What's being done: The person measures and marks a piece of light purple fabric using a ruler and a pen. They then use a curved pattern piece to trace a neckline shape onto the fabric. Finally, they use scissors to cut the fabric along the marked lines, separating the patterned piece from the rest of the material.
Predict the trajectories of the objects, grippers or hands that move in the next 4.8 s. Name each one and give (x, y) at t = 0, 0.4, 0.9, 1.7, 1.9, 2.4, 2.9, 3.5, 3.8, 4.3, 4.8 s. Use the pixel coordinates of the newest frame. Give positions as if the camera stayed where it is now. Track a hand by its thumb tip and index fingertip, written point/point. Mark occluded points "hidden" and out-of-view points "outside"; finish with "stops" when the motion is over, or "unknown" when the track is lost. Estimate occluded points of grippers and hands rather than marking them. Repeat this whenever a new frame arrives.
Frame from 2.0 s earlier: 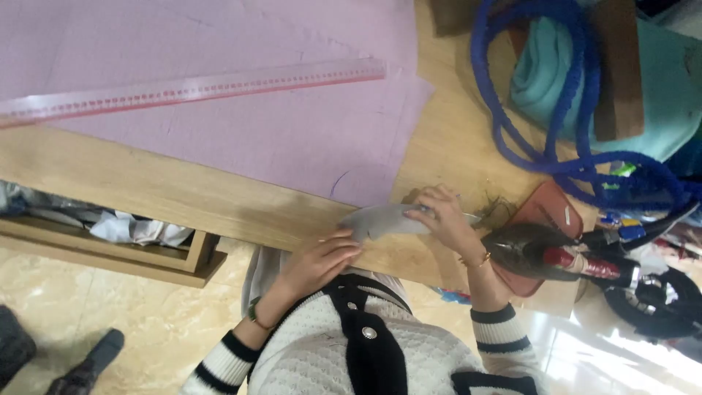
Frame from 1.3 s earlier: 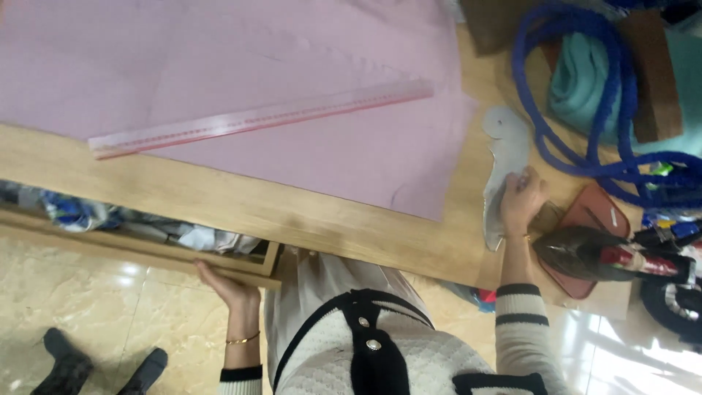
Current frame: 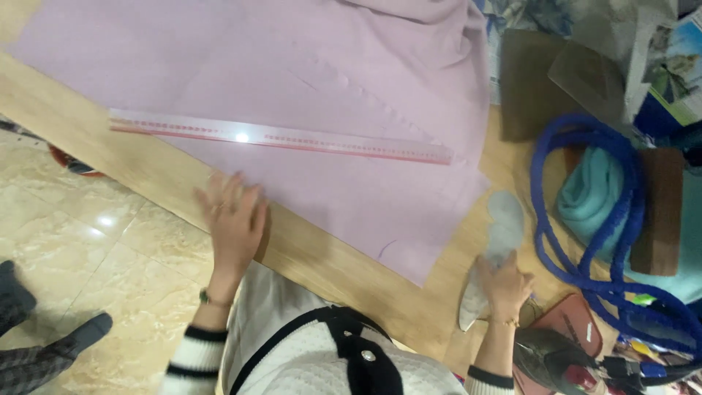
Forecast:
long clear ruler with red markings: (281, 137) (287, 138) (293, 108) (303, 15) (316, 2) (117, 98) (125, 24) outside outside outside outside
pale gray curved pattern template: (494, 258) (495, 256) (484, 248) (476, 246) stops
blue pen: hidden hidden hidden (309, 182) (305, 159) (332, 178) (303, 152) (292, 142) (280, 147) (274, 148) (272, 149)
left hand: (264, 202)/(260, 188) (253, 137)/(265, 130) (234, 137)/(230, 136) (239, 170)/(248, 161) (205, 130)/(223, 116) (136, 92)/(114, 80) (144, 34)/(107, 3) outside outside outside outside
right hand: (477, 259)/(512, 253) (474, 256)/(504, 258) (472, 251)/(494, 246) (285, 165)/(286, 128) (283, 141)/(289, 97) (306, 168)/(311, 159) (287, 139)/(285, 156) (276, 124)/(296, 116) (265, 132)/(282, 122) (259, 133)/(277, 124) (256, 135)/(275, 126)

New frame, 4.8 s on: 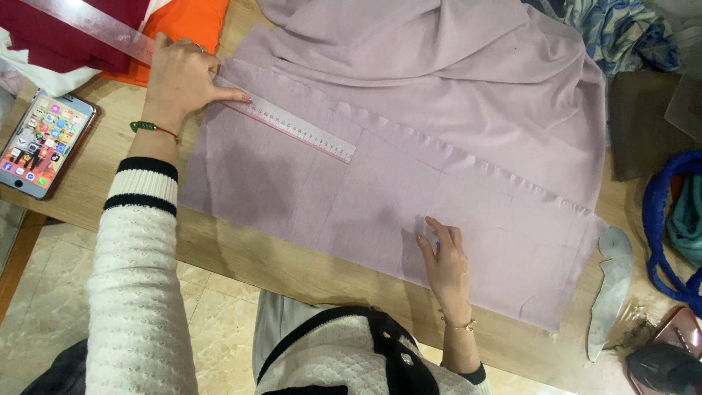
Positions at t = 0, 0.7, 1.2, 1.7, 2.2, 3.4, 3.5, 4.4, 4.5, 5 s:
long clear ruler with red markings: (181, 64) (183, 63) (254, 69) (326, 194) (316, 223) stops
blue pen: (437, 248) (435, 250) (435, 262) (434, 274) (429, 273) (389, 144) (390, 144) (389, 136) (388, 139) (377, 165)
left hand: (252, 103)/(200, 89) (250, 104)/(205, 86) (313, 45)/(280, 54) (339, 152)/(337, 167) (335, 186)/(341, 160) (327, 180)/(332, 161) (327, 180)/(332, 160) (328, 181)/(332, 161) (327, 180)/(332, 161) (329, 181)/(332, 168)
right hand: (420, 237)/(428, 220) (420, 239)/(427, 222) (422, 242)/(427, 224) (420, 271)/(425, 252) (456, 256)/(423, 251) (400, 144)/(387, 136) (399, 144)/(386, 136) (399, 137)/(385, 129) (396, 140)/(381, 132) (396, 166)/(377, 160)

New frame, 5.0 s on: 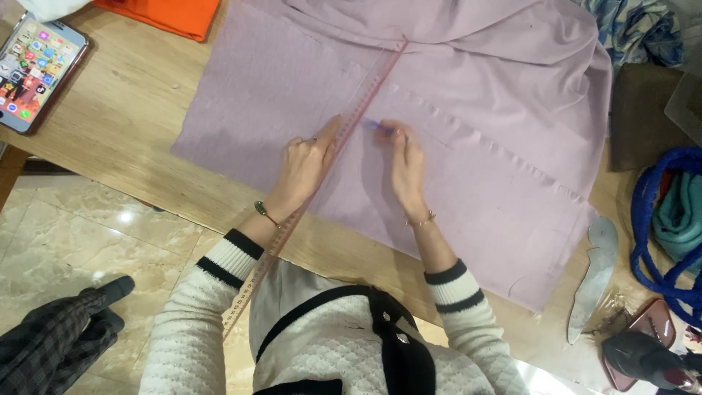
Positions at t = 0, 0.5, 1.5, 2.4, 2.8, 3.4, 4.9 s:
long clear ruler with red markings: (311, 183) (313, 182) (315, 184) (313, 186) (283, 196) (315, 235) (435, 250)
blue pen: (383, 128) (380, 127) (339, 193) (329, 249) (391, 263) (460, 282) hidden
left hand: (332, 142)/(336, 129) (331, 143)/(336, 123) (331, 145)/(337, 119) (331, 144)/(337, 117) (292, 163)/(291, 131) (352, 223)/(372, 207) (476, 275)/(480, 257)
right hand: (403, 130)/(384, 123) (385, 126)/(373, 119) (333, 199)/(329, 193) (327, 248)/(319, 246) (412, 262)/(389, 260) (459, 271)/(456, 254) unknown

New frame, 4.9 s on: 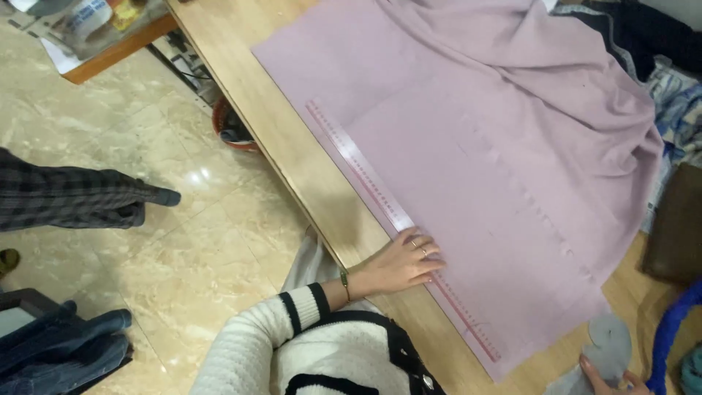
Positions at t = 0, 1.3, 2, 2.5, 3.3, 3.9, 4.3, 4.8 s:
long clear ruler with red markings: (403, 226) (384, 210) stops
pale gray curved pattern template: hidden (564, 330) (546, 201) (553, 210) (558, 277) stops
blue pen: hidden hidden (531, 303) (567, 338) (622, 344) stops
left hand: (433, 281)/(446, 266) (484, 296)/(483, 295) (483, 189)/(482, 194) (490, 197)/(487, 204) (501, 269)/(517, 248) (494, 269)/(508, 250) stops

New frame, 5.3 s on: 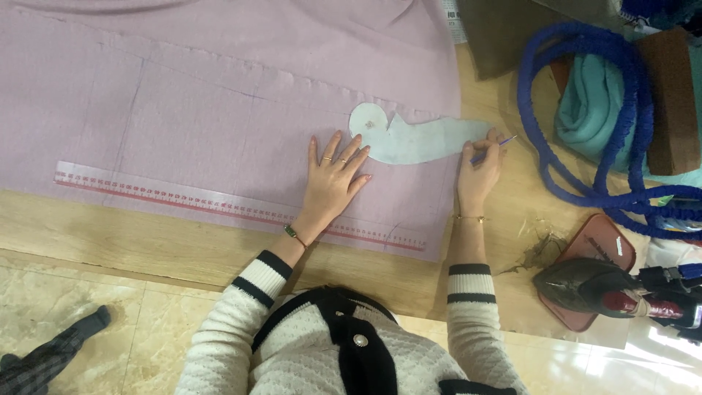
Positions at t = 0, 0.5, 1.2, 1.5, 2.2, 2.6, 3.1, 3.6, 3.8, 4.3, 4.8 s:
blue pen: (496, 148) (496, 148) (495, 150) (494, 149) (495, 149) (486, 179) (359, 174) (342, 159) (366, 164) (455, 164) (362, 163)
left hand: (371, 174)/(368, 150) (371, 174)/(368, 149) (370, 173)/(368, 149) (370, 173)/(367, 149) (372, 154)/(367, 149) (371, 145)/(398, 138) (370, 155)/(417, 149) (369, 155)/(418, 143) stops
right hand: (470, 139)/(476, 141) (469, 139)/(477, 143) (469, 140)/(476, 144) (469, 138)/(476, 142) (471, 138)/(477, 141) (487, 158)/(494, 153) (353, 167)/(351, 154) (339, 151)/(343, 140) (359, 157)/(358, 148) (457, 163)/(445, 157) (355, 159)/(351, 145)

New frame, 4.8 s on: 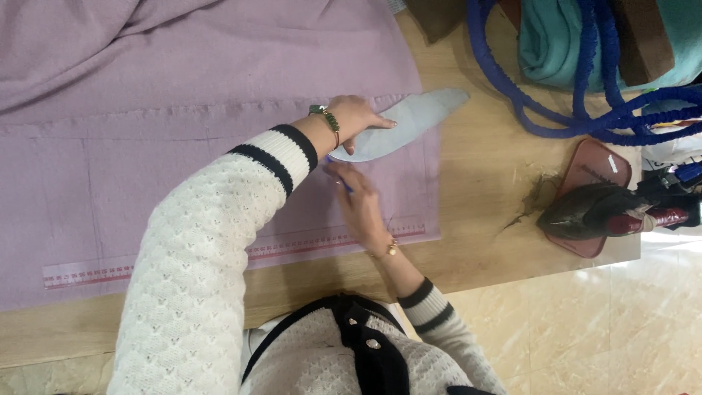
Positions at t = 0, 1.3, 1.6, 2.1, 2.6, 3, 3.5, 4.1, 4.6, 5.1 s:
long clear ruler with red markings: (241, 251) (241, 251) (241, 251) (241, 251) (241, 251) (241, 251) (241, 251) (222, 257) (230, 270) (143, 320)
pale gray curved pattern template: (396, 125) (395, 127) (396, 131) (398, 133) (405, 148) (408, 138) (447, 118) stops
blue pen: (342, 179) (453, 150) (439, 125) (455, 146) (470, 166) (474, 158) (456, 160) (218, 244) (228, 253) (136, 306)
left hand: (347, 152)/(387, 127) (345, 155)/(390, 130) (362, 141)/(372, 142) (292, 266)/(276, 243) (279, 265)/(263, 242) (278, 262)/(255, 242) (266, 278)/(251, 259) (32, 325)/outside outside (113, 325)/(115, 319)
right hand: (334, 177)/(326, 165) (450, 148)/(435, 145) (437, 131)/(435, 113) (429, 133)/(448, 103) (440, 177)/(466, 144) (446, 174)/(470, 145) (434, 160)/(453, 141) (206, 266)/(207, 228) (207, 260)/(215, 251) (95, 342)/(109, 323)

